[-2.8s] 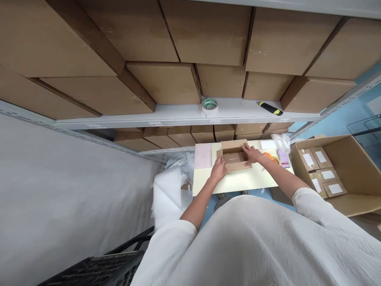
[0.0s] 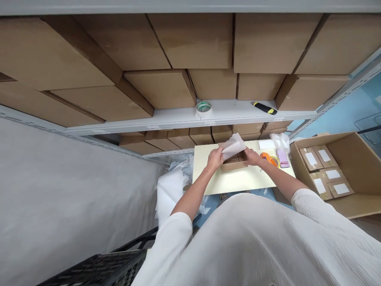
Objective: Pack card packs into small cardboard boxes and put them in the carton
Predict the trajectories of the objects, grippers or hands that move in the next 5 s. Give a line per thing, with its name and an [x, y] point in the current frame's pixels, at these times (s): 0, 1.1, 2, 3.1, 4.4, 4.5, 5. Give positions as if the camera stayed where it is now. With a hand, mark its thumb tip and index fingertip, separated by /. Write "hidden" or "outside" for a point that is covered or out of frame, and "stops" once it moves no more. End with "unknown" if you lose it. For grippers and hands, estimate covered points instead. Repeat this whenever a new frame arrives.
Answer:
pink foam sheet: [232, 147] [234, 157] [230, 158] hidden hidden hidden hidden
orange and blue tape dispenser: [270, 160] [270, 160] [270, 160] [270, 160] [267, 158] [264, 155] [235, 152]
left hand: [221, 155]/[224, 151] [225, 159]/[227, 154] [217, 177]/[220, 163] [219, 161]/[219, 154] [223, 164]/[227, 158] stops
right hand: [245, 164]/[241, 146] [244, 158]/[243, 148] [243, 156]/[242, 154] [242, 156]/[240, 153] [268, 162]/[268, 160] [266, 159]/[266, 157] [241, 151]/[239, 150]

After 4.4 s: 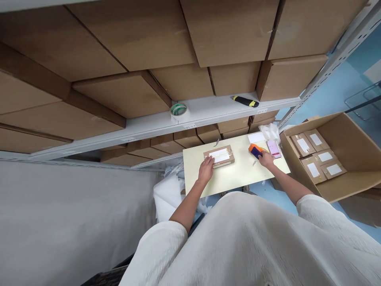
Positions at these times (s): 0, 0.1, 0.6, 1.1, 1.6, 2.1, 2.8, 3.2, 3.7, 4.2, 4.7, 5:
orange and blue tape dispenser: [257, 152] [253, 150] [219, 153] [216, 153] [221, 151] [222, 151] [222, 153] [222, 154] [217, 153] [220, 150] [218, 151] [217, 152]
left hand: [213, 165]/[216, 158] [212, 165]/[216, 158] [212, 164]/[216, 158] [211, 165]/[216, 159] [208, 152]/[208, 150] [213, 151]/[209, 148] [214, 155]/[208, 150] [215, 155]/[208, 152] [210, 153]/[202, 149] [197, 158]/[190, 154] [200, 159]/[194, 157] [202, 159]/[198, 157]
right hand: [259, 156]/[259, 153] [256, 153]/[256, 151] [227, 150]/[226, 149] [226, 158]/[228, 147] [230, 156]/[226, 149] [232, 156]/[226, 149] [233, 157]/[228, 150] [234, 157]/[228, 150] [231, 157]/[227, 150] [234, 153]/[231, 148] [232, 153]/[229, 148] [232, 153]/[228, 148]

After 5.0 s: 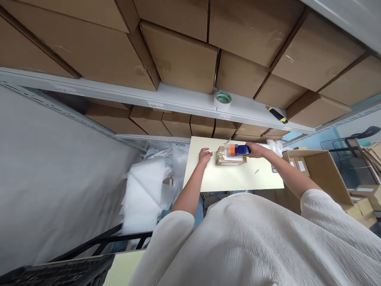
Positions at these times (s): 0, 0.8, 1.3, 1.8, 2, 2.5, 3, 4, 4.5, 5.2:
orange and blue tape dispenser: [239, 150] [239, 150] [239, 152] [257, 155] [263, 155] [254, 158] [249, 156] [260, 161] [257, 116] [251, 110]
left hand: [213, 153]/[209, 149] [219, 155]/[220, 147] [224, 159]/[224, 146] [223, 159]/[225, 149] stops
right hand: [248, 156]/[246, 150] [247, 156]/[245, 150] [249, 157]/[246, 151] [267, 160]/[264, 155] [272, 161]/[269, 156] [263, 164]/[259, 158] [249, 161]/[249, 153] [262, 157]/[262, 161] [265, 124]/[261, 118] [258, 117]/[257, 109]

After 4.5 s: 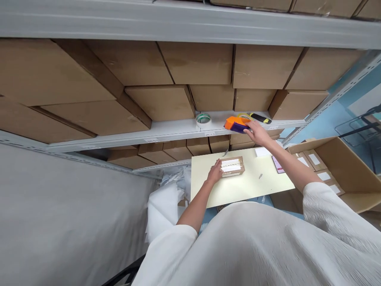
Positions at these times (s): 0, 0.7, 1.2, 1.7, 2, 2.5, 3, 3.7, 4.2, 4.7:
orange and blue tape dispenser: [238, 124] [232, 120] stops
left hand: [222, 171]/[222, 160] [222, 172]/[223, 161] [229, 173]/[232, 163] [256, 166]/[258, 161] [257, 167]/[258, 162] [256, 165]/[257, 160] [256, 165]/[256, 161] [263, 156]/[265, 152] [269, 147]/[270, 145] [266, 148]/[267, 146]
right hand: [244, 130]/[242, 125] [239, 125]/[237, 118] [262, 168]/[258, 166] [266, 168]/[262, 167] [265, 165]/[261, 165] [260, 155]/[256, 153] [258, 154]/[256, 154] [269, 148]/[269, 145] [271, 145]/[271, 147] [269, 146]/[269, 148]

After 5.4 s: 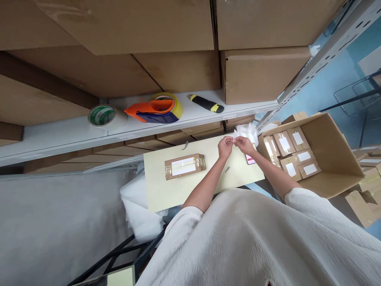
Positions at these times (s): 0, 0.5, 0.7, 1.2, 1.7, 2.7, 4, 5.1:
white adhesive label: [233, 140] [233, 141] [233, 141] [234, 140] [231, 139] [219, 141] [181, 166] [183, 167]
left hand: [232, 141]/[233, 139] [233, 141]/[233, 139] [232, 141]/[232, 140] [234, 142]/[233, 140] [227, 142]/[226, 140] [214, 143]/[212, 139] [173, 170]/[166, 163] [174, 171]/[170, 167]
right hand: [234, 142]/[234, 143] [234, 143]/[234, 143] [233, 143]/[234, 144] [234, 143]/[234, 144] [243, 139]/[243, 139] [257, 137]/[256, 136] [190, 164]/[197, 163] [196, 166]/[193, 158]

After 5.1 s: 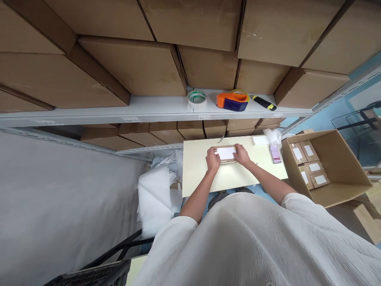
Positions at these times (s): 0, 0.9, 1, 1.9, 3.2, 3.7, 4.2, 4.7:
small cardboard box: [226, 154] [225, 155] [226, 155] [229, 155] [325, 165] [318, 176] [301, 178] [294, 178]
white adhesive label: [226, 153] [226, 153] [226, 153] [230, 154] [327, 165] [320, 176] [302, 177] [295, 177]
left hand: [218, 155]/[217, 150] [218, 161]/[221, 151] [219, 160]/[218, 150] [224, 163]/[220, 152] [317, 167]/[319, 156] [308, 169]/[313, 164] [296, 172]/[298, 168] [290, 173]/[287, 169]
right hand: [235, 153]/[233, 147] [231, 163]/[233, 149] [232, 162]/[235, 148] [237, 163]/[240, 149] [324, 177]/[339, 170] [322, 184]/[334, 179] [306, 184]/[312, 182] [300, 181]/[304, 179]

